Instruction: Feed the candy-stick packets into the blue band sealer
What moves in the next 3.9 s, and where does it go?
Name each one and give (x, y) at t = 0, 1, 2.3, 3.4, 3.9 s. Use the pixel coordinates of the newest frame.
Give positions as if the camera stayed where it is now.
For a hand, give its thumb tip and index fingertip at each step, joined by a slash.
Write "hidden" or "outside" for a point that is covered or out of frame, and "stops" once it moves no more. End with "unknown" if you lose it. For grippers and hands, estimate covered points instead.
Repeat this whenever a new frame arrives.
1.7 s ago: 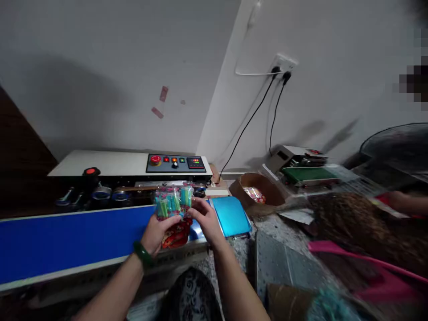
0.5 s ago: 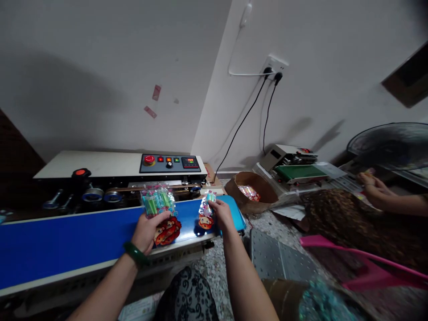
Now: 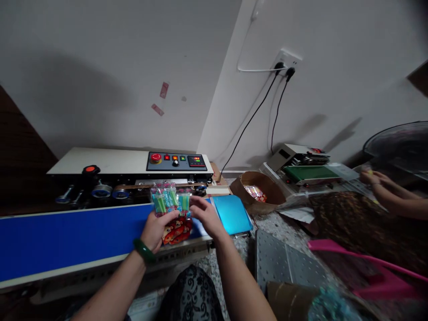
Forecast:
bunch of candy-stick packets: (171, 212) (170, 214) (168, 215) (172, 220) (177, 225)
candy-stick packet: (176, 216) (42, 230) hidden hidden hidden
candy-stick packet: hidden (186, 214) (132, 220) hidden hidden
candy-stick packet: hidden hidden (215, 211) (111, 220) (111, 220)
right hand: (192, 205)/(190, 198) (187, 211)/(188, 202) (216, 202)/(218, 201) (212, 199)/(215, 202) (181, 225)/(183, 219)

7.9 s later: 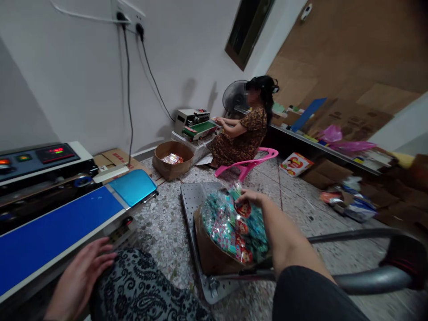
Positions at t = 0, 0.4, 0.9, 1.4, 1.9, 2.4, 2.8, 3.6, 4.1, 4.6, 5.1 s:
bunch of candy-stick packets: hidden (98, 201) (47, 223) (14, 243) (6, 245) (17, 236) (18, 238) (39, 231) (33, 234) (26, 237) (27, 236)
candy-stick packet: hidden hidden hidden (98, 196) (98, 199) outside outside hidden hidden hidden hidden
candy-stick packet: hidden hidden hidden hidden hidden hidden (56, 209) (56, 210) (78, 205) (102, 204) (69, 212)
left hand: (102, 241)/(107, 240) (103, 210)/(97, 196) (43, 220)/(45, 214) (16, 230)/(18, 225) (5, 231)/(8, 224) (17, 228)/(21, 220) (22, 224)/(24, 216) (40, 225)/(41, 220) (39, 225)/(39, 219) (27, 225)/(26, 221) (25, 224)/(28, 217)

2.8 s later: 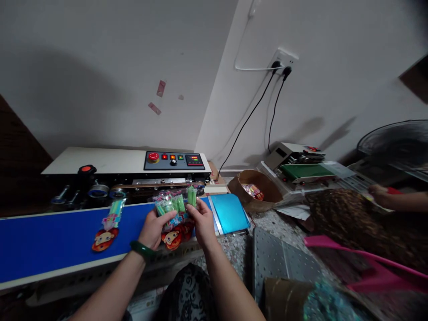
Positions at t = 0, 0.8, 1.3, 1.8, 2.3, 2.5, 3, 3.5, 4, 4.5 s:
candy-stick packet: (191, 207) (198, 213) (205, 213) (208, 216) (192, 211) (192, 211) (192, 211) (192, 211) hidden hidden
candy-stick packet: hidden hidden hidden hidden hidden hidden (206, 211) (190, 210) stops
left hand: (178, 210)/(175, 200) (183, 216)/(180, 208) (183, 216)/(179, 207) (176, 209)/(172, 203) (177, 210)/(175, 202) (180, 212)/(177, 205) (177, 210)/(174, 204) (179, 210)/(176, 203) (178, 210)/(174, 205) (184, 213)/(181, 206)
right hand: (192, 204)/(190, 199) (204, 199)/(202, 199) (201, 209)/(202, 201) (209, 207)/(210, 206) (198, 199)/(200, 196) (184, 212)/(184, 206) (208, 202)/(210, 201) (199, 197)/(199, 195) (209, 202)/(212, 202) (193, 206)/(192, 200)

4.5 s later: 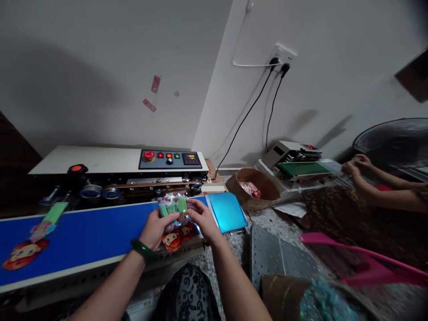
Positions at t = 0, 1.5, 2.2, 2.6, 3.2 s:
bunch of candy-stick packets: (173, 219) (174, 222) (174, 227) (175, 224) (183, 226)
candy-stick packet: hidden hidden (209, 207) (175, 200) (175, 200)
right hand: (189, 206)/(189, 199) (200, 194)/(201, 196) (207, 199)/(210, 200) (195, 201)/(191, 196) (184, 223)/(189, 203)

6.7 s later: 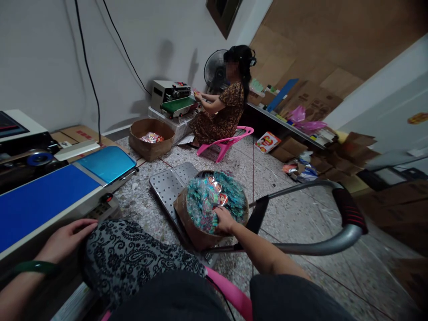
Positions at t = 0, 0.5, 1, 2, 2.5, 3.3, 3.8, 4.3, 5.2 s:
bunch of candy-stick packets: (213, 210) (214, 212) (229, 209) outside outside outside outside outside outside
right hand: (216, 231)/(211, 212) (219, 230)/(211, 220) (227, 204)/(225, 199) (2, 177)/(16, 181) outside/(13, 178) unknown

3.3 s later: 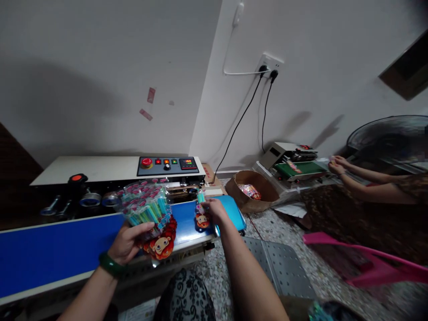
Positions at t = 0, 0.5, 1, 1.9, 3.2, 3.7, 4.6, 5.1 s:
bunch of candy-stick packets: (150, 218) (160, 220) (167, 222) (170, 225) (144, 212) (159, 215) (158, 215) (164, 217)
candy-stick packet: hidden hidden hidden hidden (207, 217) (170, 223) (50, 241) hidden
candy-stick packet: hidden hidden hidden hidden (164, 196) (179, 200) (186, 214) (186, 214)
left hand: (155, 223)/(154, 215) (165, 222)/(166, 207) (171, 225)/(170, 207) (173, 229)/(176, 213) (151, 218)/(149, 216) (162, 220)/(163, 211) (165, 218)/(165, 206) (171, 218)/(171, 206)

